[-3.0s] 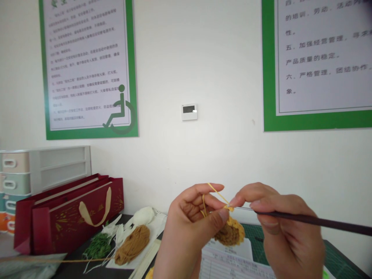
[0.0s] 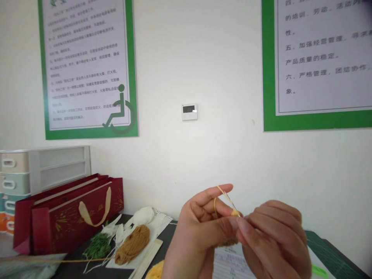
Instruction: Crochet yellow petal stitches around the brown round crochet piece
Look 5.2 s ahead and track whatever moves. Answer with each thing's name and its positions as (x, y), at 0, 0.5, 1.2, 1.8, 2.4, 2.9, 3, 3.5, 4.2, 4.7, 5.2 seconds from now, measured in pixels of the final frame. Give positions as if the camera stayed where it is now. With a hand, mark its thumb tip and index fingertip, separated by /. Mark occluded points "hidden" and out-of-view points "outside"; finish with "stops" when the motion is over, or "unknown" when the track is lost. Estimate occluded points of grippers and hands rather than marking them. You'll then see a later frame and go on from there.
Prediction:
dark-handled crochet hook: (244, 220) (263, 197) (267, 190) (300, 208) (286, 238) (294, 230) (295, 203) (245, 190) (273, 208) (295, 206) (268, 196)
brown round crochet piece with yellow petals: (228, 234) (231, 257) (233, 225) (231, 228) (228, 228) (221, 213) (223, 213) (234, 226) (224, 219) (238, 244) (229, 226)
left hand: (247, 220)/(231, 187) (242, 233)/(232, 192) (239, 209)/(225, 188) (236, 208)/(224, 188) (233, 208)/(221, 185) (232, 201)/(212, 173) (233, 201)/(214, 175) (238, 201)/(224, 178) (234, 201)/(215, 176) (245, 224)/(232, 186) (239, 208)/(227, 185)
right hand: (240, 217)/(236, 230) (264, 194)/(253, 207) (257, 192)/(248, 196) (265, 207)/(258, 207) (239, 215)/(239, 215) (252, 211)/(247, 207) (261, 199)/(252, 200) (239, 186)/(235, 201) (241, 203)/(239, 207) (276, 204)/(265, 208) (250, 198)/(243, 198)

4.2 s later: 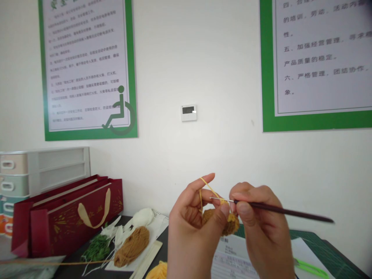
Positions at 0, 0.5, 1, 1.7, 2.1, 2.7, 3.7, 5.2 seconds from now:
dark-handled crochet hook: (270, 208) (292, 206) (265, 197) (287, 196) (296, 219) (264, 238) (249, 189) (271, 196)
brown round crochet piece with yellow petals: (222, 220) (236, 245) (227, 227) (225, 225) (224, 225) (222, 221) (220, 216) (226, 233)
left hand: (233, 202)/(214, 176) (242, 225)/(231, 187) (237, 208)/(225, 186) (235, 209)/(224, 189) (233, 208)/(222, 189) (237, 213)/(223, 185) (230, 201)/(218, 178) (238, 227)/(227, 188)
right hand: (239, 203)/(238, 207) (273, 205)/(262, 208) (248, 198)/(241, 199) (266, 201)/(258, 201) (259, 213)/(252, 215) (235, 222)/(236, 223) (242, 185)/(240, 203) (265, 195)/(254, 203)

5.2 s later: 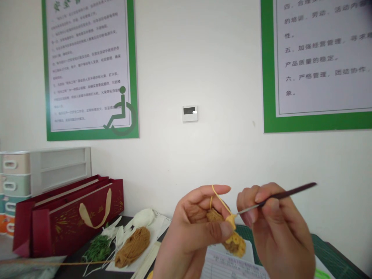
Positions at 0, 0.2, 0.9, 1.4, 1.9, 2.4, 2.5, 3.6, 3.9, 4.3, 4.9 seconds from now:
dark-handled crochet hook: (274, 198) (247, 197) (267, 190) (273, 190) (291, 193) (307, 201) (309, 204) (274, 245) (255, 232) (301, 204) (265, 200)
brown round crochet piece with yellow petals: (229, 235) (223, 223) (218, 214) (225, 233) (225, 234) (226, 235) (225, 234) (229, 236) (220, 215) (217, 219) (215, 215)
left hand: (242, 229)/(229, 190) (240, 215)/(230, 190) (237, 211)/(227, 187) (237, 216)/(225, 183) (234, 213)/(226, 185) (233, 214)/(227, 186) (232, 212)/(226, 186) (233, 215)/(222, 178) (241, 210)/(217, 174) (239, 207)/(205, 167) (239, 201)/(205, 168)
right hand: (268, 197)/(257, 205) (246, 193)/(241, 209) (247, 191)/(243, 194) (257, 194)/(253, 196) (269, 199)/(264, 199) (273, 206)/(268, 208) (271, 207)/(267, 210) (242, 233)/(251, 225) (240, 219)/(240, 219) (268, 203)/(261, 205) (244, 194)/(244, 207)

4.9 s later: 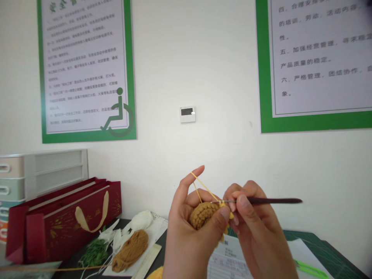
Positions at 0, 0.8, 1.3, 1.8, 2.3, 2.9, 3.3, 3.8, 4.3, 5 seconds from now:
dark-handled crochet hook: (260, 201) (287, 213) (262, 201) (265, 191) (288, 192) (302, 209) (303, 230) (270, 244) (268, 241) (255, 197)
brown round crochet piece with yellow petals: (210, 217) (215, 242) (212, 231) (213, 221) (217, 227) (217, 229) (217, 228) (219, 230) (216, 226) (209, 223)
left hand: (234, 203)/(201, 169) (240, 232)/(206, 168) (239, 217)/(212, 172) (238, 214)/(213, 174) (237, 213)/(213, 175) (241, 215)/(211, 175) (237, 214)/(210, 175) (239, 220)/(210, 173) (234, 210)/(190, 163) (230, 205)/(200, 166)
right hand: (239, 195)/(239, 208) (271, 218)/(261, 220) (248, 201)/(240, 207) (251, 192)/(244, 196) (262, 199)/(255, 199) (272, 210)/(266, 209) (263, 219)/(257, 217) (238, 231)/(242, 227) (243, 220)/(242, 218) (244, 193)/(239, 210)

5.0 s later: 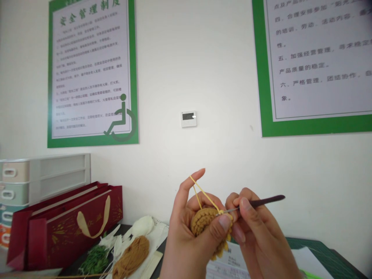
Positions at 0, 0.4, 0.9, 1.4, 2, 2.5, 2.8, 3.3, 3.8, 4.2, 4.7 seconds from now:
dark-handled crochet hook: (256, 204) (263, 245) (283, 248) (296, 226) (273, 260) (297, 238) (268, 207) (262, 206) (261, 200) (261, 201) (274, 203)
brown round crochet piece with yellow petals: (210, 229) (212, 231) (218, 247) (219, 249) (218, 246) (218, 249) (215, 250) (220, 233) (225, 234) (228, 234) (228, 227)
left hand: (231, 211)/(201, 172) (236, 213)/(195, 173) (243, 234)/(202, 174) (245, 244)/(200, 170) (242, 232)/(197, 170) (244, 242)/(199, 170) (246, 253)/(212, 174) (237, 215)/(205, 172) (234, 215)/(202, 177) (237, 218)/(201, 172) (233, 220)/(192, 171)
right hand: (245, 200)/(240, 217) (236, 225)/(233, 229) (252, 237)/(248, 233) (272, 227)/(262, 225) (247, 242)/(257, 240) (274, 235)/(265, 232) (266, 204)/(257, 223) (247, 205)/(239, 206) (252, 199)/(242, 204) (254, 201)/(245, 205) (257, 203)/(248, 205)

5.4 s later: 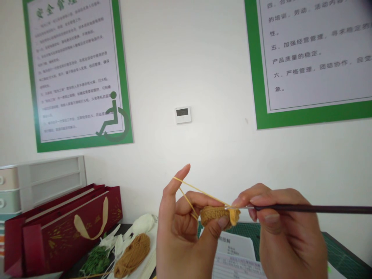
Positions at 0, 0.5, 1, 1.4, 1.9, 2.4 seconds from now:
dark-handled crochet hook: (296, 208) (296, 203) (298, 216) (292, 233) (279, 238) (266, 243)
brown round crochet piece with yellow petals: (220, 216) (221, 218) (221, 217) (219, 216) (227, 225) (223, 224)
left hand: (228, 210)/(183, 168) (226, 211)/(182, 168) (227, 210)/(185, 168) (225, 209)/(184, 169) (235, 217)/(185, 172) (239, 222)/(193, 171)
right hand: (263, 204)/(255, 205) (263, 202)/(254, 201) (263, 210)/(257, 208) (253, 219)/(249, 217) unknown

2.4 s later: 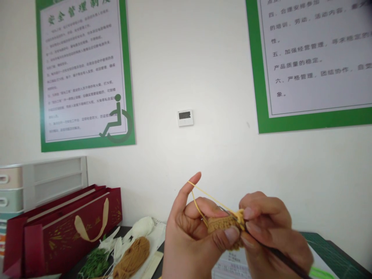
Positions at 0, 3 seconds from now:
left hand: (243, 227)/(196, 175) (243, 227)/(178, 167)

